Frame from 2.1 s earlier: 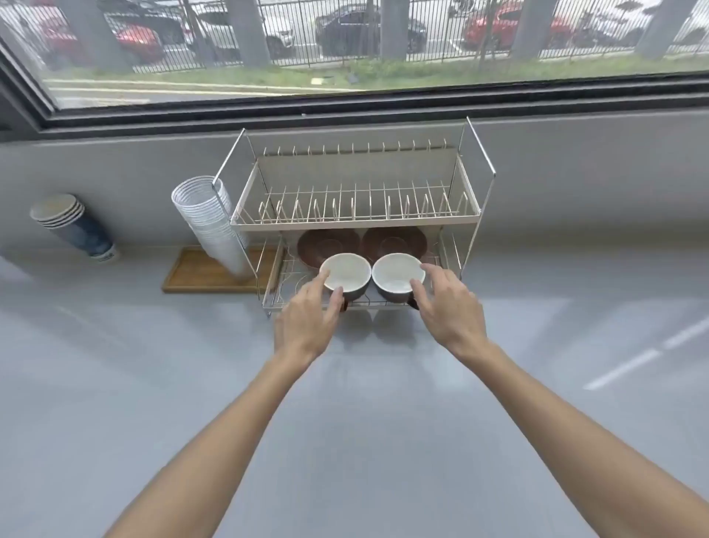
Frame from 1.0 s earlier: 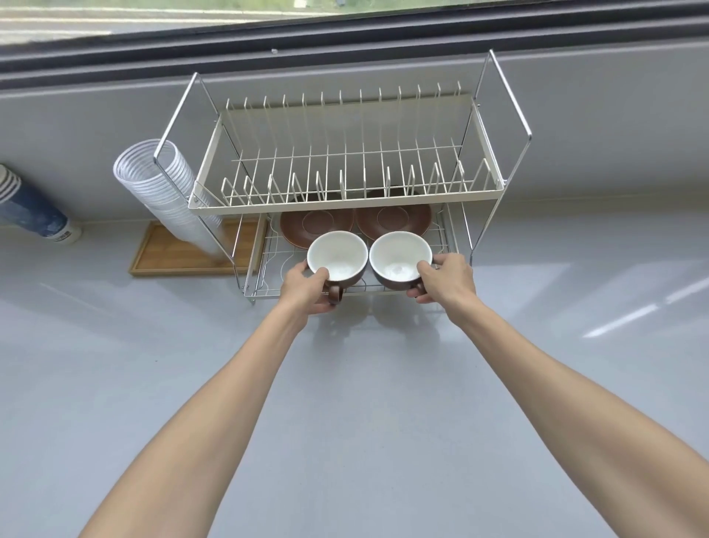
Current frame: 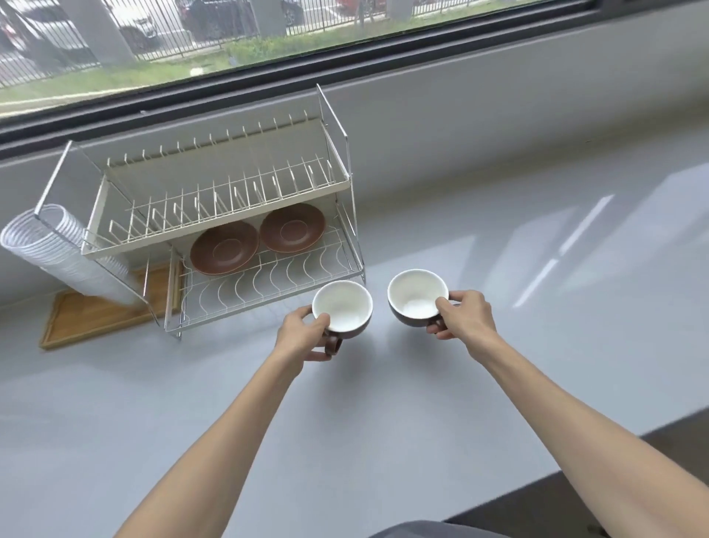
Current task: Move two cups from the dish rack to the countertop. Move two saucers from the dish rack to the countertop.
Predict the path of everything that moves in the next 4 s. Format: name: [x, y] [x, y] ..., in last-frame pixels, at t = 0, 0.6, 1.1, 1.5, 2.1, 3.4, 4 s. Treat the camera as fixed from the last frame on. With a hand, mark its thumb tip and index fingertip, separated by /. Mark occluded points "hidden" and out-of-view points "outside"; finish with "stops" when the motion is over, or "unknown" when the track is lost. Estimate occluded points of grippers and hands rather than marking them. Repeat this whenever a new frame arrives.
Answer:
brown cup with white inside: [342, 308] [435, 277] [462, 267] stops
brown cup with white inside: [418, 296] [519, 284] [534, 272] [526, 270] stops
left hand: [322, 323]/[320, 309] [417, 287]/[411, 276] [443, 278]/[438, 266] [441, 275]/[436, 263] [440, 268]/[423, 262] [255, 285]/[246, 270] [273, 243]/[257, 243]
right hand: [447, 309]/[434, 307] [546, 302]/[535, 294] [558, 289]/[551, 278] [550, 286]/[546, 275] [546, 287]/[540, 285] [318, 252]/[322, 235] [296, 227]/[306, 217]

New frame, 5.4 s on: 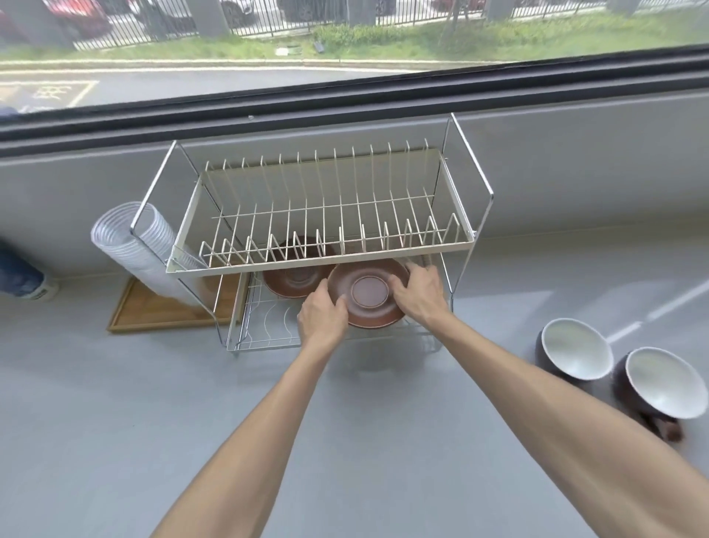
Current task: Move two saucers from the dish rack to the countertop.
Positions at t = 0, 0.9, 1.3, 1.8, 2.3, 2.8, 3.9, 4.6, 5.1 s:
brown saucer: [369, 293] [489, 415] [584, 468] [658, 509] [661, 514] stops
brown saucer: [298, 270] [298, 270] [298, 270] [298, 270] [298, 270] [298, 270] [298, 270] [300, 266] [308, 282]
left hand: [340, 297]/[328, 287] [454, 394]/[453, 383] [555, 440]/[546, 424] [629, 482]/[611, 456] [624, 481]/[611, 458] [583, 453]/[571, 428] [279, 300]/[261, 286] [277, 267]/[267, 272] [277, 274]/[278, 282]
right hand: [394, 276]/[405, 269] [548, 407]/[541, 402] [652, 480]/[640, 475] outside outside [689, 473]/[692, 453] [328, 298]/[339, 271] [319, 253]/[337, 253] [333, 270]/[339, 280]

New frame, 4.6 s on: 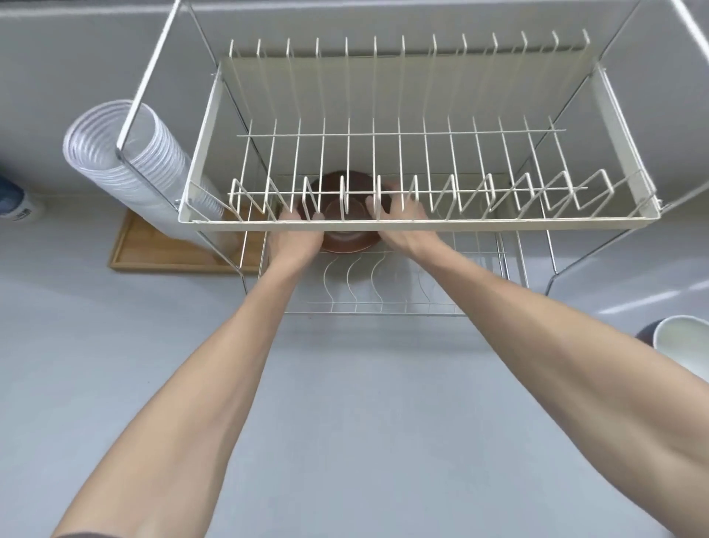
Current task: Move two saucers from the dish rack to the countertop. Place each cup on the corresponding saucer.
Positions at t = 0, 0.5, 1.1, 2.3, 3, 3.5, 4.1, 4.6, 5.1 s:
brown saucer: [346, 213] [358, 237] [393, 314] [579, 478] [596, 484] [595, 480] [607, 487] stops
left hand: [318, 213]/[303, 216] [321, 225]/[318, 232] [360, 309]/[350, 288] [560, 460]/[534, 420] [590, 470]/[550, 420] [579, 461]/[544, 417] [644, 426]/[617, 392] outside outside
right hand: [373, 199]/[392, 198] [392, 224]/[395, 236] [436, 300]/[439, 291] [634, 486]/[623, 465] [643, 493]/[627, 475] [641, 489]/[627, 468] outside outside outside

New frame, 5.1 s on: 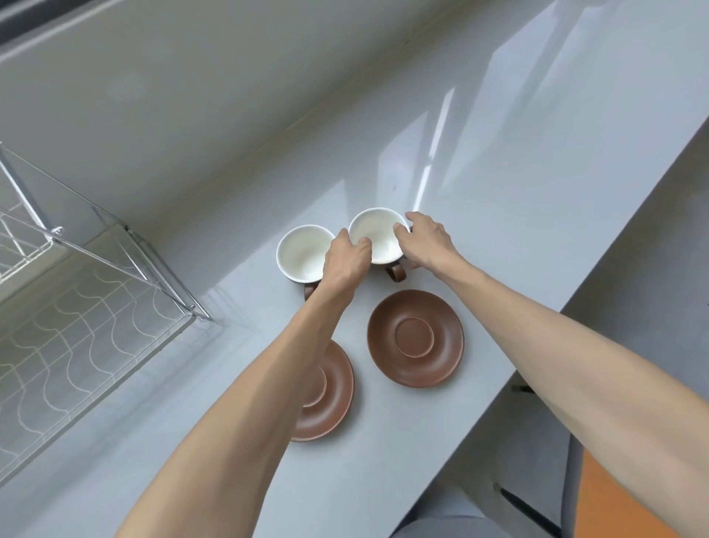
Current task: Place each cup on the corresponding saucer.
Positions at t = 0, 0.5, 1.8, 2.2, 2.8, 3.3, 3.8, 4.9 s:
brown cup with white inside: [306, 255] [306, 255] [306, 255] [306, 255] [306, 255] [306, 255] [308, 254] [297, 297]
brown cup with white inside: [380, 236] [387, 239] [422, 326] [424, 333] stops
left hand: [363, 245]/[360, 252] [367, 254]/[370, 251] [385, 341]/[398, 317] [387, 345]/[393, 318] [377, 334]/[374, 308] [272, 295]/[276, 277] [280, 265]/[279, 251] [263, 321]/[264, 292]
right hand: [399, 224]/[407, 220] [419, 235]/[408, 236] [467, 334]/[453, 324] [464, 339]/[450, 323] [449, 303]/[453, 285] [357, 256]/[362, 242] [331, 250]/[335, 242] [335, 297]/[321, 285]

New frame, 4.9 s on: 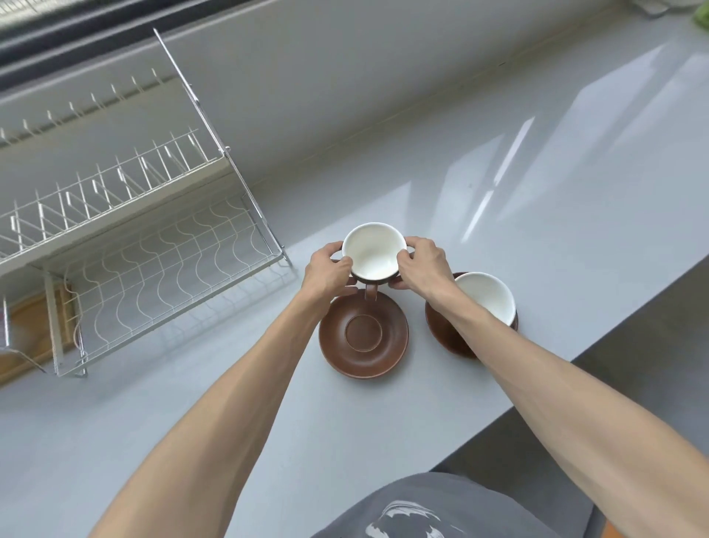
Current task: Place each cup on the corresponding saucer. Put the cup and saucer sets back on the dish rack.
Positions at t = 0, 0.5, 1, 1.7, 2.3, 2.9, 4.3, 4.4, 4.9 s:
brown cup with white inside: [374, 253] [363, 303] [360, 324] [362, 323] [362, 324] [322, 314] [179, 229] [184, 227] [194, 218]
brown saucer: [363, 333] [363, 333] [363, 333] [363, 333] [363, 335] [328, 327] [198, 248] [202, 245] [210, 237]
left hand: [343, 265]/[345, 245] [332, 317]/[334, 294] [329, 338]/[329, 313] [334, 336]/[333, 316] [337, 321]/[337, 316] [295, 315]/[296, 307] [157, 232]/[156, 234] [160, 232]/[161, 238] [174, 227]/[175, 233]
right hand: [410, 257]/[396, 247] [400, 305]/[386, 294] [396, 324]/[380, 319] [392, 320]/[384, 311] [389, 309]/[383, 314] [351, 293]/[346, 316] [207, 205]/[207, 223] [211, 204]/[213, 221] [217, 196]/[214, 207]

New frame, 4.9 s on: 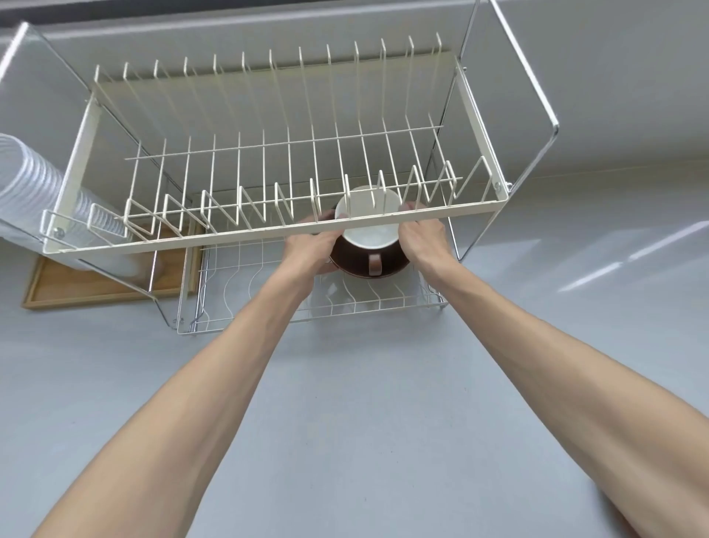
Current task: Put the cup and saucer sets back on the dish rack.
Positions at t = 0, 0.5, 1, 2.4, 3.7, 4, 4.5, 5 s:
brown cup with white inside: outside outside outside outside [554, 422] [444, 384] [305, 318] [256, 246]
brown saucer: [662, 485] [662, 485] [662, 485] [662, 485] [530, 426] [433, 394] [311, 336] [267, 267]
left hand: [347, 224]/[339, 226] [339, 221]/[333, 224] [363, 282]/[358, 267] [686, 490]/[651, 431] [527, 404]/[518, 378] [417, 375]/[413, 349] [270, 310]/[274, 295] [221, 239]/[230, 252]
right hand: [410, 209]/[394, 215] [410, 213]/[405, 226] [412, 283]/[415, 263] outside [597, 407]/[573, 385] [482, 363]/[466, 347] [335, 292]/[331, 288] [276, 218]/[287, 236]

